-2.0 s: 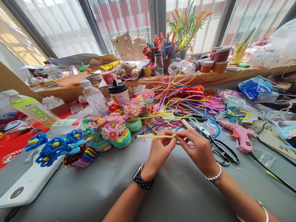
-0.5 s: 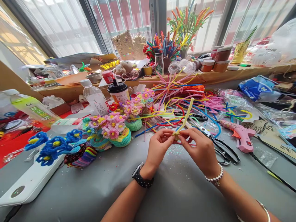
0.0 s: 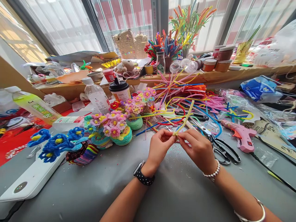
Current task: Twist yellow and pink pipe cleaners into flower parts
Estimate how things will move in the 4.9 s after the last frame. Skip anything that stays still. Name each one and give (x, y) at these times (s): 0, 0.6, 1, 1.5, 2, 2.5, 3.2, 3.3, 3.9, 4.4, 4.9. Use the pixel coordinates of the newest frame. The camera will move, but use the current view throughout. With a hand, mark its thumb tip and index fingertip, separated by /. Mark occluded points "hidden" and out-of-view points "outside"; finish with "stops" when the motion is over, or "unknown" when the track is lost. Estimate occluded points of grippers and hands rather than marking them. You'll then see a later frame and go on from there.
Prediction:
yellow pipe cleaner: (178, 130) (178, 133) (177, 133) (177, 134) (179, 134) (176, 131) (176, 131) (175, 132) (179, 136) (179, 136) (182, 139)
left hand: (178, 136)/(175, 136) (176, 138)/(177, 133) (176, 137)/(177, 135) (177, 137)/(179, 135) (177, 139)/(179, 136) (177, 134)/(175, 130) (179, 138)/(178, 134) (178, 137)/(178, 136) (183, 140)/(185, 142) (184, 140)/(183, 144) (184, 144)/(182, 154)
right hand: (180, 137)/(178, 138) (182, 137)/(177, 134) (180, 138)/(177, 133) (181, 137)/(178, 136) (181, 137)/(183, 142) (188, 132)/(183, 127) (181, 140)/(180, 144) (179, 142)/(179, 146) (183, 137)/(181, 135) (185, 137)/(184, 138) (180, 141)/(184, 144)

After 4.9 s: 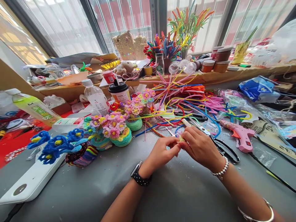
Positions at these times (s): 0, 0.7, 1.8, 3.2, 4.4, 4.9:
yellow pipe cleaner: (181, 140) (179, 138) (181, 136) (177, 138) (177, 136) (178, 138)
left hand: (183, 145)/(181, 155) (181, 143)/(186, 146) (182, 143)/(185, 144) (175, 143)/(177, 141) (178, 137)/(179, 132) (180, 138)/(181, 136)
right hand: (179, 142)/(183, 144) (180, 139)/(183, 144) (184, 144)/(187, 140) (186, 144)/(181, 142) (182, 138)/(181, 139) (182, 138)/(180, 141)

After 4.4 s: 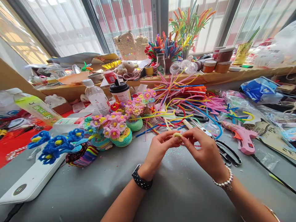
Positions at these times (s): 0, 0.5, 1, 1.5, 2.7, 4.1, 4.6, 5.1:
yellow pipe cleaner: (178, 137) (179, 139) (182, 143) (181, 141) (170, 129) (178, 136) (177, 134) (178, 138)
large black-handled scissors: (220, 147) (220, 147) (220, 147) (220, 147) (216, 140) (220, 145) stops
left hand: (179, 138)/(180, 133) (181, 139)/(182, 137) (182, 140)/(184, 139) (182, 141)/(182, 140) (169, 132)/(168, 127) (178, 140)/(180, 136) (177, 139)/(175, 133) (180, 138)/(179, 138)
right hand: (183, 139)/(182, 140) (183, 139)/(181, 142) (184, 139)/(186, 145) (185, 138)/(183, 144) (212, 142)/(220, 143) (183, 138)/(182, 140) (185, 141)/(183, 140) (185, 140)/(183, 144)

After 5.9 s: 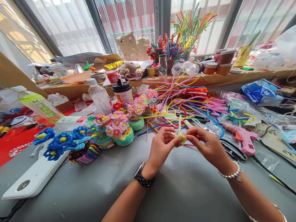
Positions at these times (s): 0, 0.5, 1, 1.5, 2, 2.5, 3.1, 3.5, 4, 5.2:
left hand: (182, 138)/(177, 133) (182, 139)/(180, 135) (184, 140)/(183, 140) (184, 141)/(182, 141) (182, 138)/(182, 135) (182, 137)/(181, 135) (182, 139)/(181, 140) (183, 139)/(183, 137) (184, 139)/(183, 138) (179, 136)/(179, 140)
right hand: (187, 137)/(185, 139) (185, 137)/(183, 137) (186, 138)/(185, 143) (184, 140)/(185, 145) (183, 139)/(182, 139) (184, 139)/(184, 141) (184, 141)/(185, 147) (187, 137)/(186, 143) (185, 139)/(185, 144) (183, 139)/(184, 143)

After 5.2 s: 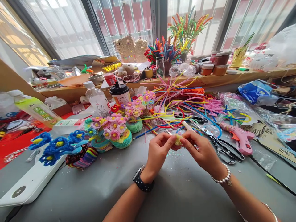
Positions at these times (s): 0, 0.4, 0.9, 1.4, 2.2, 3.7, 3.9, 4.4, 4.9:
yellow pipe cleaner: (178, 140) (167, 137) (287, 90) (290, 96) stops
pink pipe cleaner: hidden hidden hidden hidden hidden hidden hidden (175, 89) (162, 94)
pink pipe cleaner: hidden hidden hidden hidden hidden hidden hidden (172, 91) (160, 98)
left hand: (177, 138)/(177, 142) (164, 131)/(165, 138) (161, 128)/(167, 131) (168, 131)/(172, 137) (188, 155)/(186, 162) (187, 158)/(188, 163) (186, 157)/(187, 163) (186, 153)/(188, 160) (174, 136)/(175, 130)
right hand: (181, 141)/(182, 145) (176, 147)/(177, 144) (236, 112)/(232, 110) (190, 131)/(188, 132) (178, 111)/(172, 110) (175, 101)/(174, 100) (171, 103)/(171, 101) (178, 89)/(176, 91) (169, 98)/(165, 98)

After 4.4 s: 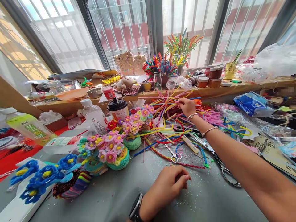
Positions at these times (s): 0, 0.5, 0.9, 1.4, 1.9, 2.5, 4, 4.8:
pink pipe cleaner: (173, 102) (162, 117) (178, 147) (180, 158) (204, 145) (201, 157) (220, 158) (206, 155)
pink pipe cleaner: (171, 104) (160, 120) (175, 144) (175, 156) (190, 145) (161, 138) (165, 143) (165, 143)
left hand: (190, 176)/(192, 183) (176, 158)/(176, 148) (162, 152)/(168, 141) (173, 154)/(178, 153) (167, 151)/(170, 150) (162, 159)/(166, 147) (186, 168)/(189, 170) (174, 157)/(176, 158)
right hand: (177, 102)/(175, 104) (169, 120)/(164, 121) (203, 138)/(203, 138) (186, 150)/(183, 150) (217, 131)/(215, 134) (224, 130)/(223, 135) (244, 126)/(236, 134) (207, 139)/(203, 138)

